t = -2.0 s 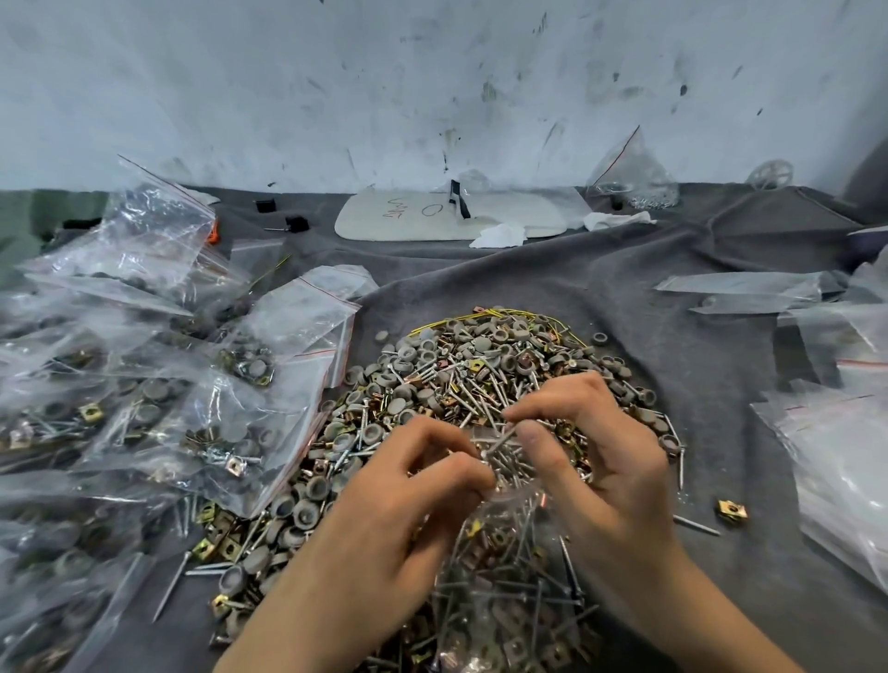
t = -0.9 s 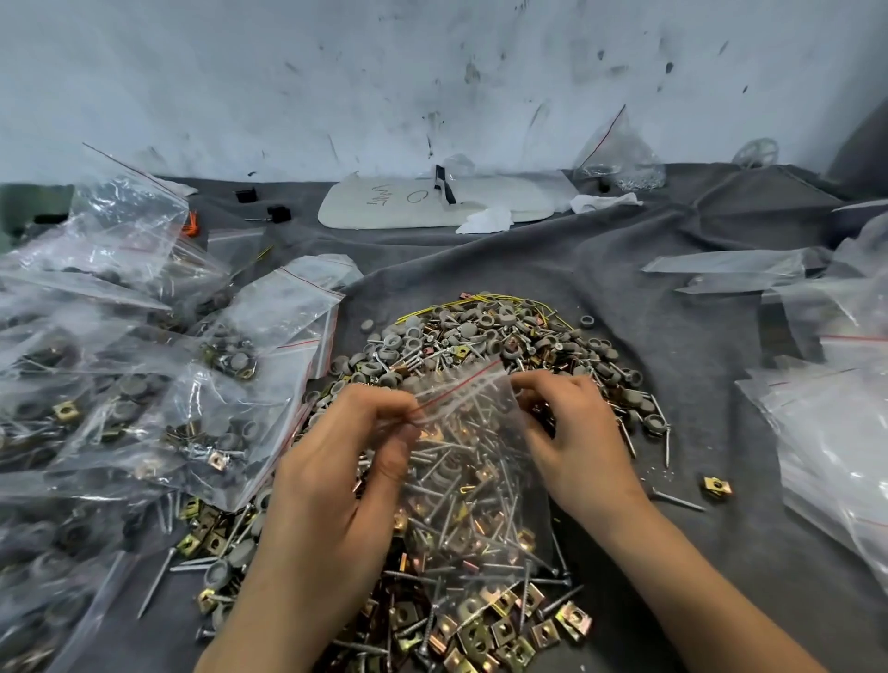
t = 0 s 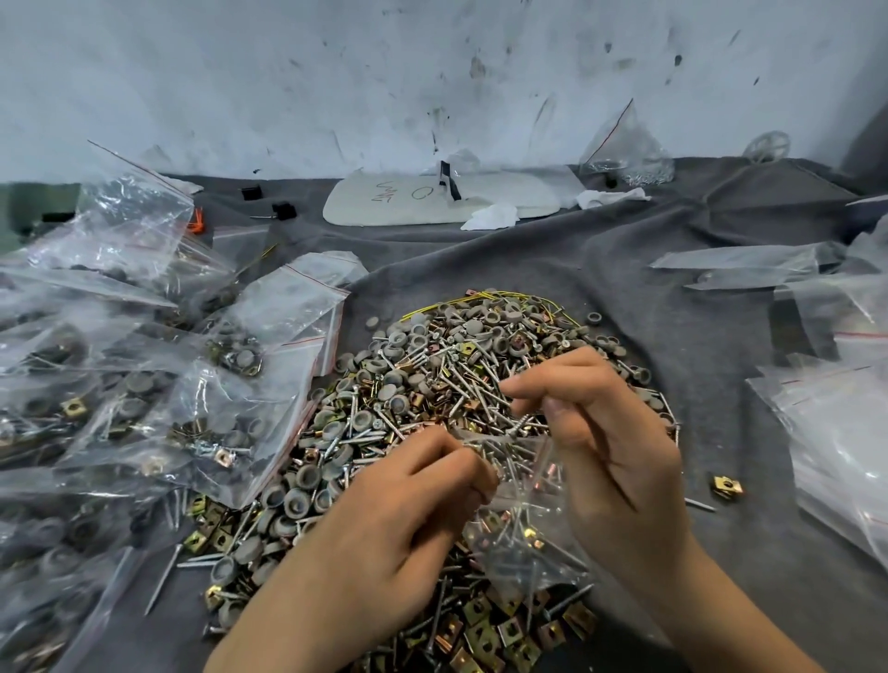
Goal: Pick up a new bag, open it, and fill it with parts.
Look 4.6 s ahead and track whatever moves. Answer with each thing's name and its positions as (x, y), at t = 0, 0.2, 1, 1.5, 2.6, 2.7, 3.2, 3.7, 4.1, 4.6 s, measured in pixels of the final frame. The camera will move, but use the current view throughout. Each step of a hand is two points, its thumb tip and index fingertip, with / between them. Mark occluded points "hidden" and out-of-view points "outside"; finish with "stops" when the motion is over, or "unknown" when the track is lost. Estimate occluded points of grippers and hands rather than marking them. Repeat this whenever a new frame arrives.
clear zip bag with red stripe: (516, 520) (519, 524) (445, 435) (431, 436) (496, 484) (490, 478) (399, 437) (390, 453) (392, 481) (383, 490)
left hand: (478, 494)/(507, 501) (479, 504)/(509, 509) (386, 413)/(400, 403) (364, 403)/(380, 389) (473, 484)/(496, 491) (467, 461)/(485, 461) (349, 385)/(360, 362) (352, 394)/(355, 372) (365, 440)/(394, 421) (353, 441)/(379, 427)
right hand: (552, 390)/(508, 375) (544, 395)/(509, 371) (548, 410)/(527, 409) (497, 447)/(498, 441) (499, 418)/(507, 388) (529, 403)/(519, 377) (530, 421)/(517, 423) (538, 457)/(525, 445) (467, 206)/(465, 202) (403, 356)/(401, 361)

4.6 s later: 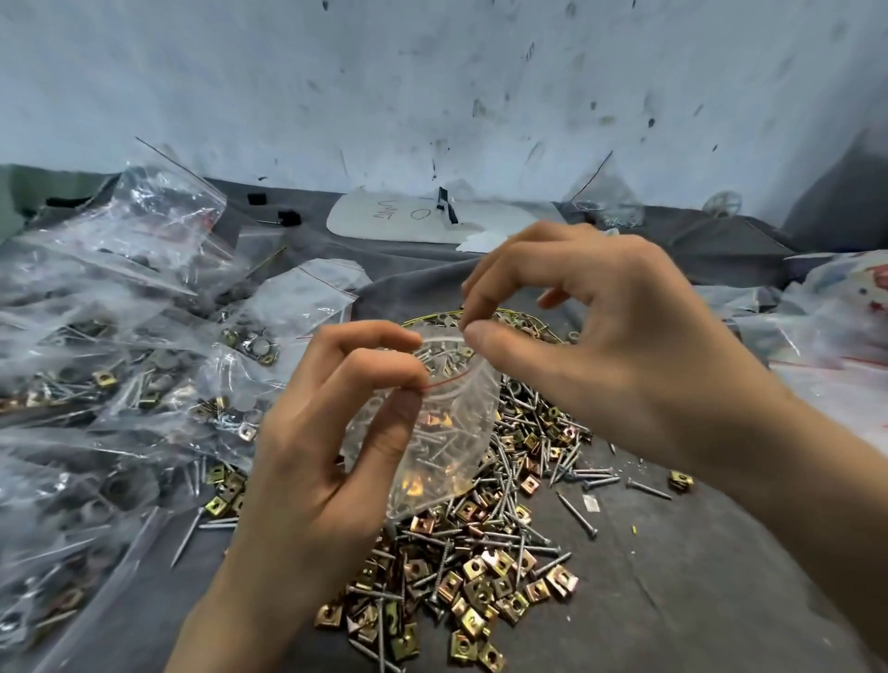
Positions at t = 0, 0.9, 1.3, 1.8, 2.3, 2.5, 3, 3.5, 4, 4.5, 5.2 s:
clear zip bag with red stripe: (437, 427) (416, 417) (437, 419) (434, 419) (431, 413) (433, 415) (452, 417) (430, 411) (432, 414) (430, 412) (452, 425)
silver screw: (577, 513) (574, 512) (532, 245) hidden hidden hidden hidden hidden hidden hidden hidden
left hand: (418, 389)/(434, 382) (389, 378)/(407, 362) (413, 382)/(430, 369) (410, 379)/(428, 372) (404, 375)/(420, 366) (407, 376)/(428, 372) (429, 375)/(443, 374) (399, 373)/(418, 364) (403, 375)/(423, 365) (404, 376)/(424, 366) (444, 398)/(460, 395)
right hand: (458, 329)/(454, 334) (576, 516)/(569, 494) (511, 261)/(516, 258) (520, 260)/(508, 270) (493, 454)/(512, 460) (488, 458)/(500, 467) (463, 246)/(468, 260) (488, 457)/(486, 440) (473, 472)/(472, 450) (510, 426)/(524, 401) (552, 377)/(553, 366)

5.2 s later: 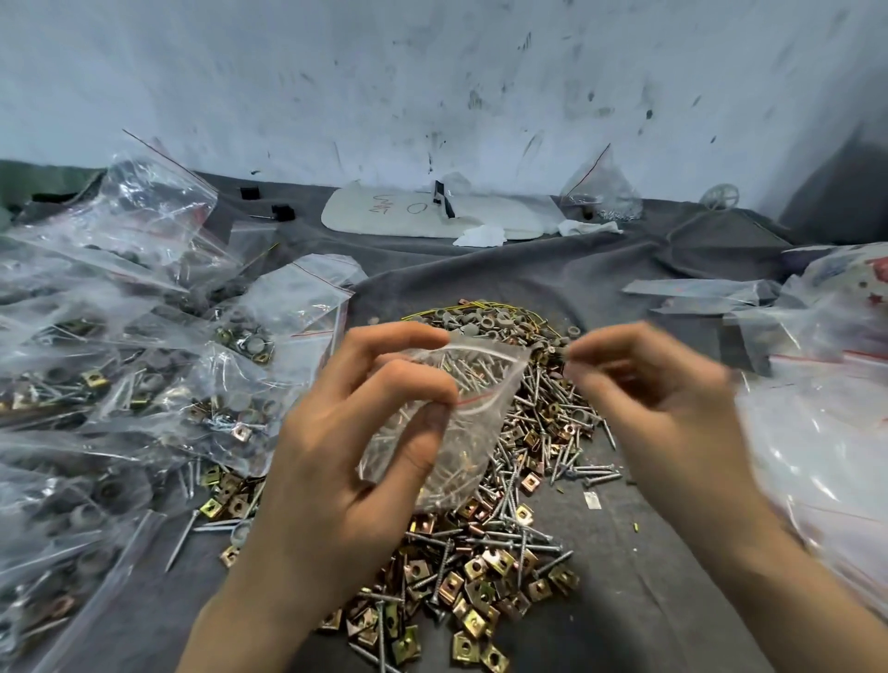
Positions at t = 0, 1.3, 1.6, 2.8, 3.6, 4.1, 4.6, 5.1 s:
clear zip bag with red stripe: (454, 427) (453, 424) (459, 413) (499, 432) (483, 424) (460, 441) (423, 430) (426, 425)
brass clip nut: hidden hidden (536, 451) (493, 451) (471, 436) (436, 379) hidden hidden
left hand: (444, 400)/(461, 396) (435, 397)/(456, 382) (508, 448)/(516, 398) (479, 453)/(497, 451) (455, 426)/(471, 423) (439, 396)/(451, 373) (430, 387)/(421, 392) (412, 386)/(412, 391)
right hand: (554, 375)/(556, 363) (538, 500)/(540, 487) (532, 478)/(545, 442) (502, 496)/(530, 449) (527, 333)/(510, 340) (496, 408)/(490, 405) (496, 455)/(500, 454) (453, 543)/(453, 529)

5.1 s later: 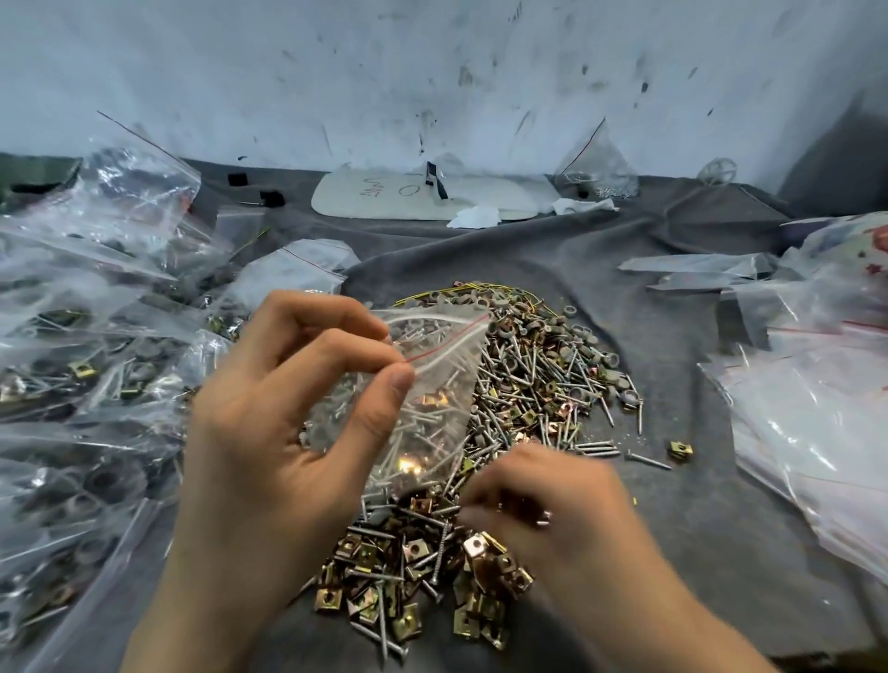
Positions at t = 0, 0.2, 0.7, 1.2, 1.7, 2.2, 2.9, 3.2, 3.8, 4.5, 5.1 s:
clear zip bag with red stripe: (416, 402) (441, 406) (455, 411) (458, 410) (476, 417) (462, 410) (449, 407) (446, 404) (456, 402) (449, 398) (596, 389)
left hand: (401, 363)/(402, 369) (431, 387)/(440, 396) (437, 380)/(445, 389) (443, 381)/(453, 390) (463, 389)/(474, 398) (448, 380)/(460, 389) (433, 375)/(445, 385) (427, 372)/(439, 383) (441, 380)/(454, 389) (431, 360)/(442, 362) (597, 312)/(587, 319)
right hand: (450, 521)/(450, 507) (536, 303)/(552, 265) (535, 314)/(525, 299) (515, 394)/(518, 385) (516, 345)/(521, 322) (549, 348)/(538, 339) (519, 418)/(524, 419) (507, 422)/(518, 412) (523, 294)/(529, 285) (509, 415)/(508, 406) (656, 264)/(608, 286)

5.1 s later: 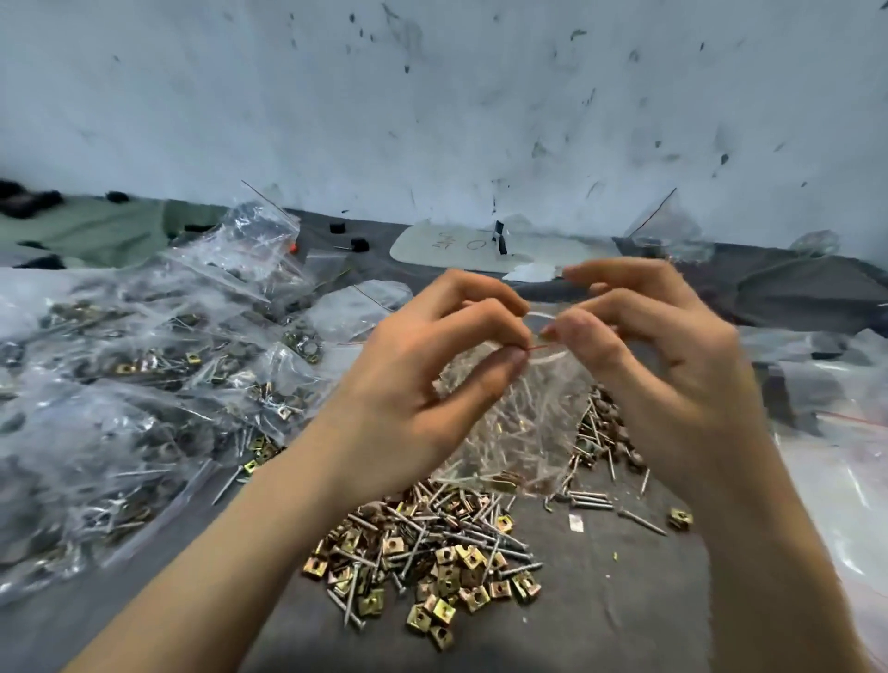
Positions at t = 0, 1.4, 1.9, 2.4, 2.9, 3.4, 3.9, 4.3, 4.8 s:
clear zip bag with red stripe: (516, 409) (606, 417) (604, 414) (586, 412) stops
left hand: (523, 348)/(524, 355) (485, 382)/(498, 360) (522, 367)/(526, 351) (533, 329)/(552, 294) (556, 297)/(576, 287) (524, 344)/(526, 339) (596, 323)/(586, 334) (497, 372)/(507, 363) (482, 370)/(491, 366)
right hand: (553, 314)/(538, 330) (661, 335)/(635, 349) (650, 342)/(634, 357) (624, 353)/(620, 367) (625, 345)/(615, 355) stops

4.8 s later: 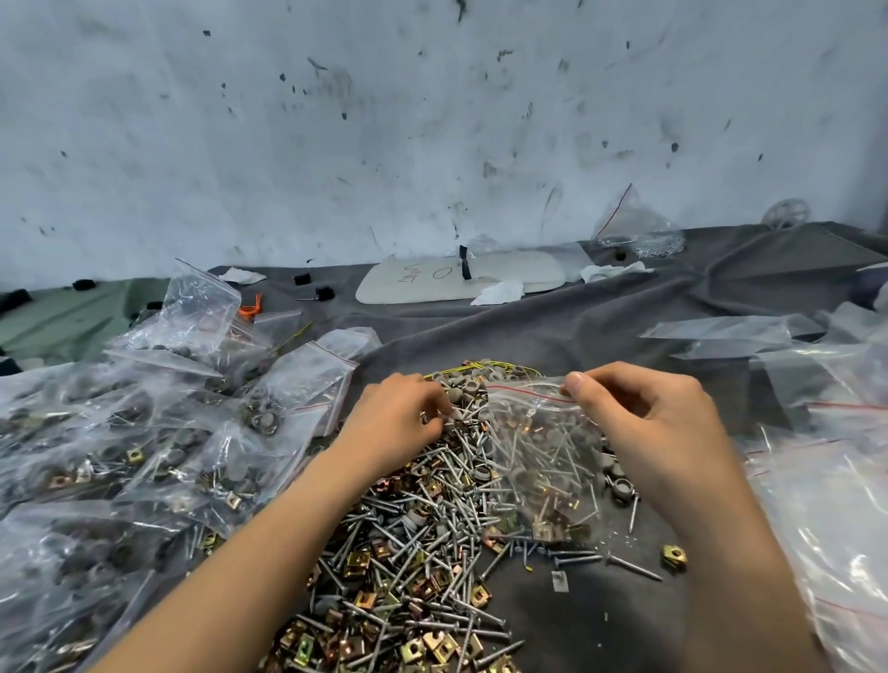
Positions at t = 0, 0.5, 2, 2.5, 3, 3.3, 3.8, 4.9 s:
left hand: (443, 417)/(453, 411) (536, 385)/(562, 352) (541, 367)/(540, 374) (440, 422)/(454, 416) (466, 368)/(473, 362) (455, 412)/(450, 412) (488, 337)/(494, 343) (489, 392)/(499, 380)

